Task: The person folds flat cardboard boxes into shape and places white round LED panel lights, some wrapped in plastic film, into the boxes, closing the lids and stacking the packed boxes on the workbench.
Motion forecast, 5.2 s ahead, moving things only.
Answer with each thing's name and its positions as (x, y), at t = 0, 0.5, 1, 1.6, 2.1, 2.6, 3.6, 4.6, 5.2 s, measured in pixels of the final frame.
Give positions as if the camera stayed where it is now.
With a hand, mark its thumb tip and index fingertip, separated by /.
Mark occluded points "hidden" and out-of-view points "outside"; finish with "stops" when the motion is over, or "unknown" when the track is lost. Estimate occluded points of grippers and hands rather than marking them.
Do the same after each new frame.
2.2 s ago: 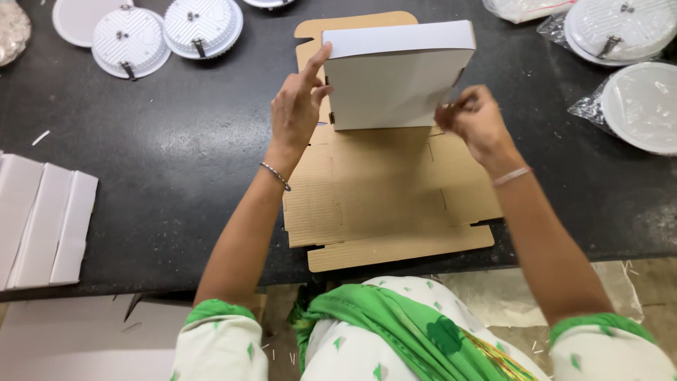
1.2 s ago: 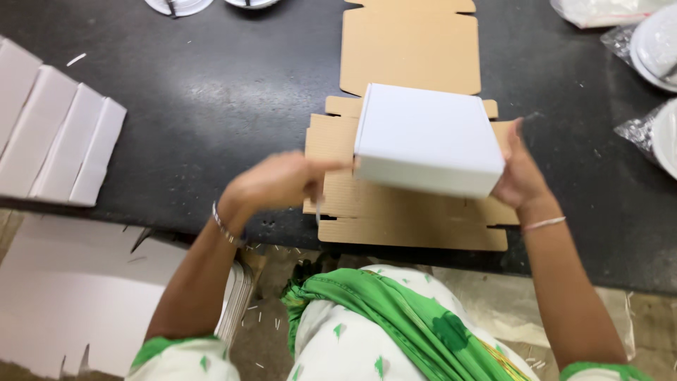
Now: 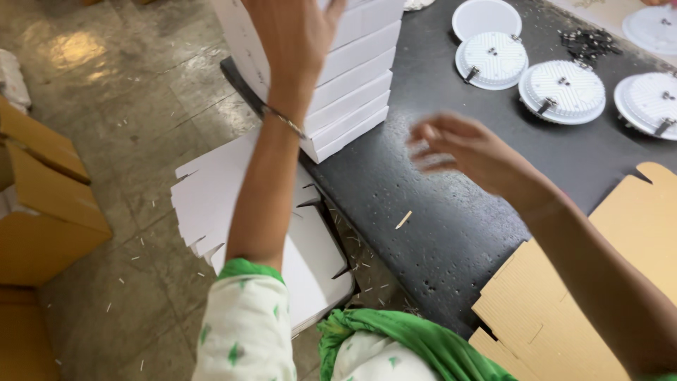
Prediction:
folding cardboard box, white outside and brown inside: (592, 291) (592, 291) (592, 291) (576, 337) (629, 355) (634, 351) (639, 333) (625, 342) outside
right hand: (432, 134)/(414, 134) (492, 259)/(480, 258) (343, 347)/(336, 339) outside outside outside outside outside outside

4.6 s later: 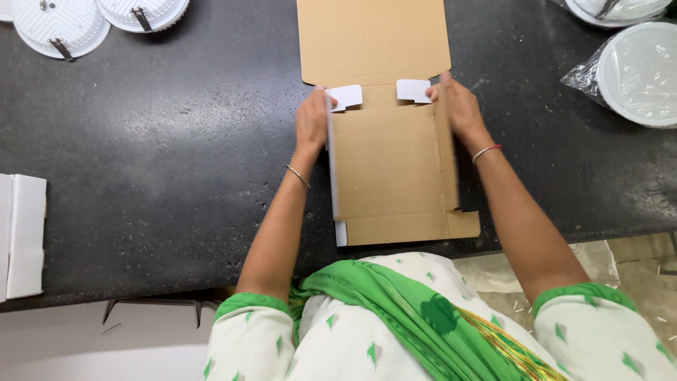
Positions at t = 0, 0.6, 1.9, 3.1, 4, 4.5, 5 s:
folding cardboard box, white outside and brown inside: (383, 122) (389, 150) (389, 120) (398, 123) (401, 123) (399, 125) (391, 108)
left hand: (323, 88)/(332, 105) (251, 187)/(263, 184) (270, 103)/(289, 86) (340, 119)/(324, 102) (359, 130)/(329, 104) (340, 132)/(313, 98) (343, 172)/(318, 166)
right hand: (444, 73)/(433, 99) (547, 163)/(502, 167) (414, 205)/(407, 198) (405, 212)/(373, 204) (409, 213)/(378, 204) (388, 222)/(393, 205) (396, 193)/(389, 172)

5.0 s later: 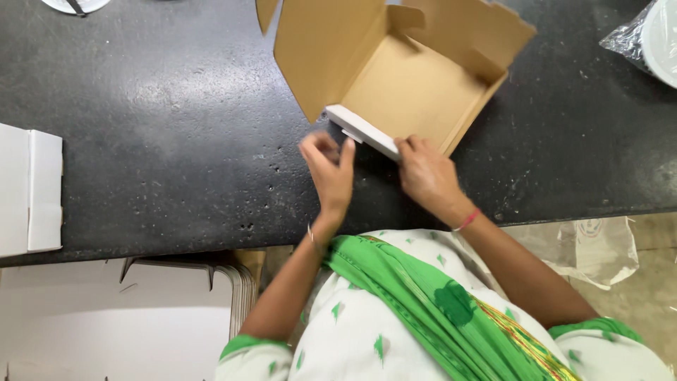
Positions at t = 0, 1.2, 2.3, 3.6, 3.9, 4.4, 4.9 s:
folding cardboard box, white outside and brown inside: (402, 74) (392, 88) (457, 90) (440, 95) (435, 84) (426, 86) (421, 67)
left hand: (350, 142)/(326, 136) (397, 165)/(385, 150) (361, 129)/(359, 102) (410, 180)/(407, 175) (395, 151)/(389, 129) (410, 157)/(395, 156) (415, 142)/(394, 148)
right hand: (404, 165)/(398, 143) (401, 169)/(426, 163) (402, 121)/(397, 100) (466, 151)/(450, 147) (450, 128)/(429, 111) (419, 161)/(425, 134) (411, 145)/(424, 124)

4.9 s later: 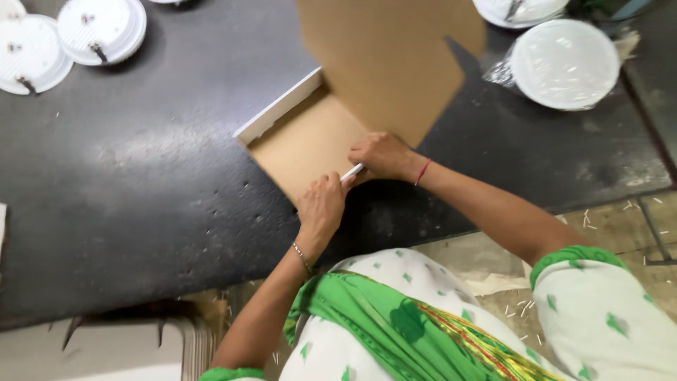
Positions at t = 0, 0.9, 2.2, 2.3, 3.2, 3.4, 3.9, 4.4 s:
folding cardboard box, white outside and brown inside: (349, 111) (308, 116) (312, 99) (311, 102) (322, 153) (319, 150) (295, 78) (296, 70)
round LED panel light in plastic film: (564, 65) (539, 73) (315, 155) (315, 155) hidden hidden hidden hidden
left hand: (354, 177)/(337, 185) (326, 204)/(343, 187) (227, 49)/(200, 29) (241, 64)/(213, 32) (288, 222)/(280, 181) (287, 215)/(277, 176) (232, 55)/(205, 48) (202, 13)/(207, 26)
right hand: (352, 180)/(362, 160) (582, 40)/(574, 43) (367, 16)/(374, 1) (363, 41)/(369, 20) (379, 206)/(371, 156) (380, 198)/(371, 151) (357, 25)/(372, 1) (372, 1)/(374, 0)

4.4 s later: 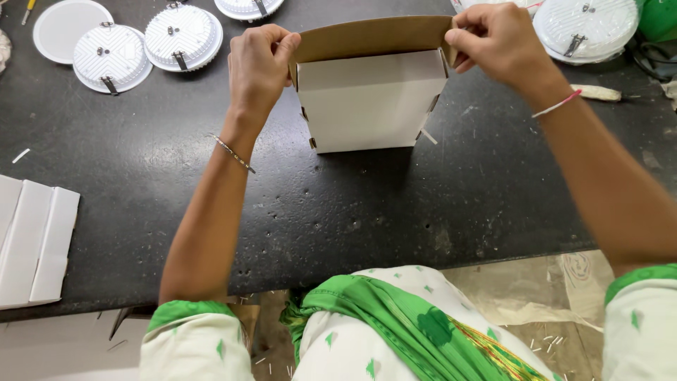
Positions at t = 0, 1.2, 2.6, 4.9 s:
folding cardboard box, white outside and brown inside: (370, 90) (371, 102) (349, 208) hidden
left hand: (296, 34)/(296, 46) (317, 125)/(302, 78) (258, 226)/(269, 223) unknown
right hand: (453, 33)/(452, 32) (439, 118)/(456, 87) (402, 185)/(384, 184) (381, 210)/(369, 216)

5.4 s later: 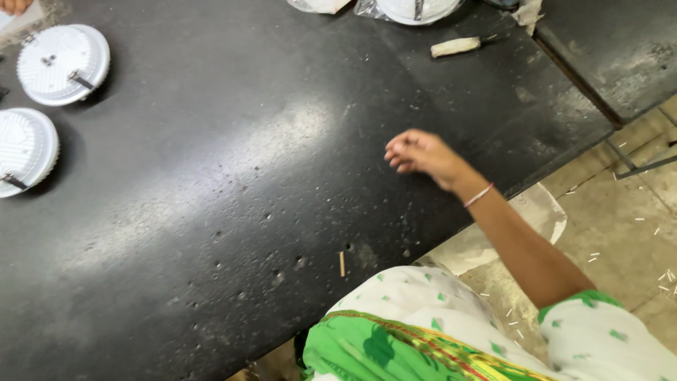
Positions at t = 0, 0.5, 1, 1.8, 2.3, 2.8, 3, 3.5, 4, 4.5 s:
round LED panel light in plastic film: (417, 8) (417, 8) (417, 8) (426, 9) (452, 43) hidden hidden hidden hidden hidden
screwdriver with whitish handle: (457, 47) (455, 40) (502, 32) hidden hidden hidden hidden hidden hidden hidden
left hand: (290, 344)/(296, 319) (350, 295)/(349, 284) (359, 279)/(357, 278) (386, 379)/(383, 373) outside outside outside outside outside outside
right hand: (399, 146)/(393, 147) (437, 58)/(447, 49) (458, 20)/(469, 9) (457, 24)/outside (489, 54)/(498, 30) unknown

